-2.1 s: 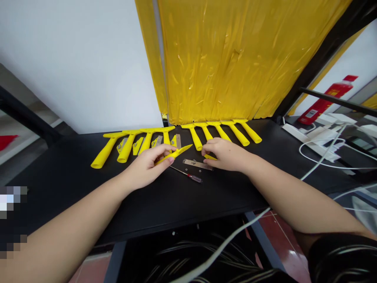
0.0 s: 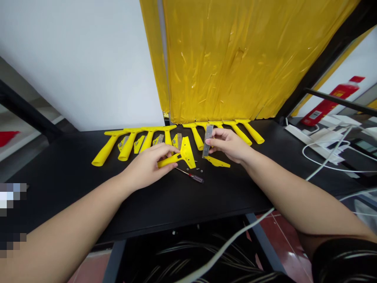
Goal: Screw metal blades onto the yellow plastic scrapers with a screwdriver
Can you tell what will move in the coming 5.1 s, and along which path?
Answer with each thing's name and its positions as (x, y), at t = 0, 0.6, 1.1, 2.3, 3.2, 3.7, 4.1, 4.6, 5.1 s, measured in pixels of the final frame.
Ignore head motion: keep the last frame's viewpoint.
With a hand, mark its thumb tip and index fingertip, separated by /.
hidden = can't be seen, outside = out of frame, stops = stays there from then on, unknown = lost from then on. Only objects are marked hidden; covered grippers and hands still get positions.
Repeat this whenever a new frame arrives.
metal scraper blade: (207, 141) (205, 147) (206, 144) (205, 147) (206, 149) (205, 153) stops
right hand: (203, 143)/(209, 141) (200, 148)/(207, 146) (202, 142)/(208, 144) (200, 146)/(205, 145) (200, 149)/(206, 148) (199, 154)/(203, 152) (198, 153)/(202, 154) (199, 154)/(204, 153) (199, 153)/(201, 151)

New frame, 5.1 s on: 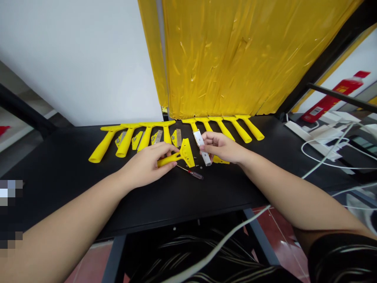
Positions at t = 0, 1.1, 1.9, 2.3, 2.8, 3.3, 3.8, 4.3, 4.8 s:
metal scraper blade: (203, 149) (194, 154) (195, 153) (196, 152) (196, 153) (199, 148) (198, 152) (198, 145) (193, 153)
right hand: (198, 150)/(200, 148) (189, 154)/(192, 151) (189, 152)/(196, 149) (191, 149)/(198, 147) (192, 154)/(197, 149) (200, 148)/(200, 147) (196, 155)/(199, 150) (198, 145)/(196, 145) (192, 157)/(194, 154)

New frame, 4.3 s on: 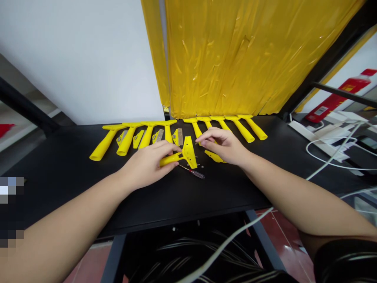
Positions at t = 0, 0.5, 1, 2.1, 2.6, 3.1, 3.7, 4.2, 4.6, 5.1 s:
yellow plastic scraper handle: (176, 156) (176, 157) (177, 159) (178, 162) (178, 163) (177, 163) (176, 164) (176, 165) (177, 164) (179, 166)
metal scraper blade: (200, 143) (195, 151) (196, 154) (195, 157) (195, 159) (203, 143) (202, 141) (192, 158) (192, 160) (194, 160)
left hand: (177, 162)/(180, 154) (176, 163)/(180, 153) (178, 163)/(180, 155) (177, 167)/(192, 162) (178, 167)/(192, 157) (178, 167)/(190, 158) (178, 167)/(190, 157) (178, 168)/(189, 156) (177, 168)/(190, 160) (178, 171)/(193, 163)
right hand: (200, 143)/(197, 143) (194, 156)/(195, 153) (192, 157)/(195, 155) (197, 155)/(198, 151) (191, 159)/(197, 158) (200, 143)/(203, 139) (202, 145)/(206, 145) (198, 162)/(193, 165) (188, 160)/(192, 157) (190, 159)/(198, 157)

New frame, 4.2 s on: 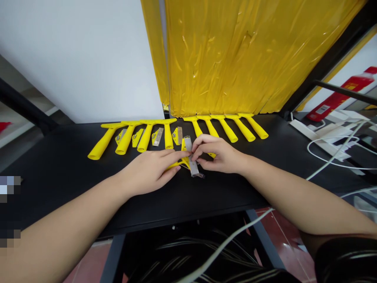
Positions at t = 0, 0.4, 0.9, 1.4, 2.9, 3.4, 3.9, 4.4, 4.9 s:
left hand: (177, 166)/(189, 155) (177, 167)/(190, 159) (178, 170)/(193, 162) (179, 173)/(196, 165) (178, 171)/(194, 167) (178, 170)/(194, 164) (179, 171)/(194, 163) (177, 169)/(192, 160) (177, 167)/(191, 156)
right hand: (198, 161)/(193, 164) (188, 159)/(192, 155) (190, 158)/(198, 155) (195, 157)/(195, 156) (188, 158)/(194, 160) (189, 155)/(196, 159) (201, 144)/(206, 150) (217, 169)/(214, 160) (219, 160)/(212, 158)

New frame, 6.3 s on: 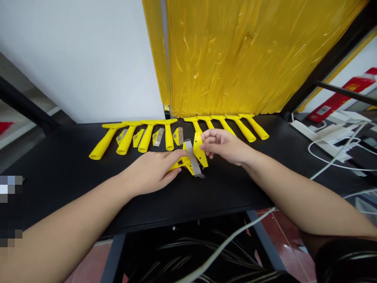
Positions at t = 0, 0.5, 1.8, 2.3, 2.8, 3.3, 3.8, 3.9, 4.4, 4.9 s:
metal scraper blade: (193, 158) (199, 174) (216, 183) (201, 147) (199, 151) (199, 152) (202, 132) (210, 129) (207, 152) (204, 157)
yellow plastic clamp plate: (200, 149) (193, 159) (191, 153) (193, 153) (192, 154) (191, 155) (189, 151) (189, 150) (192, 158) (192, 155)
right hand: (197, 152)/(202, 142) (188, 158)/(201, 144) (223, 181)/(224, 180) (194, 157)/(198, 153) (189, 159)/(193, 155) (190, 160)/(196, 155) (204, 139)/(206, 131) (210, 132)/(215, 123) (203, 145)/(203, 134) (196, 153)/(200, 142)

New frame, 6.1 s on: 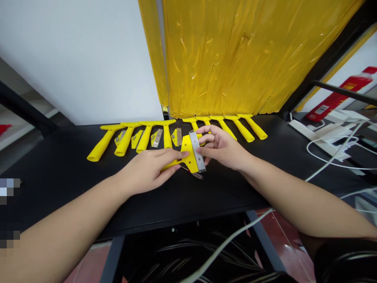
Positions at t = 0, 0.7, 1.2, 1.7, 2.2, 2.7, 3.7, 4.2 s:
yellow plastic scraper handle: (175, 162) (177, 163) (177, 164) (176, 163) (176, 163) (175, 160) (176, 158) (170, 156)
metal scraper blade: (197, 152) (197, 153) (196, 155) (196, 156) (196, 157) (195, 157) (195, 154) (189, 152)
left hand: (178, 167)/(186, 156) (178, 167)/(186, 158) (179, 167)/(188, 158) (178, 168)/(188, 157) (178, 168)/(187, 160) (177, 165)/(185, 155) (175, 161)/(187, 154) (172, 158)/(181, 151)
right hand: (195, 152)/(197, 135) (192, 155)/(196, 137) (190, 159)/(195, 149) (190, 160)/(196, 152) (188, 156)/(195, 151) (187, 156)/(195, 153) (186, 156)/(196, 159) (204, 168)/(199, 167)

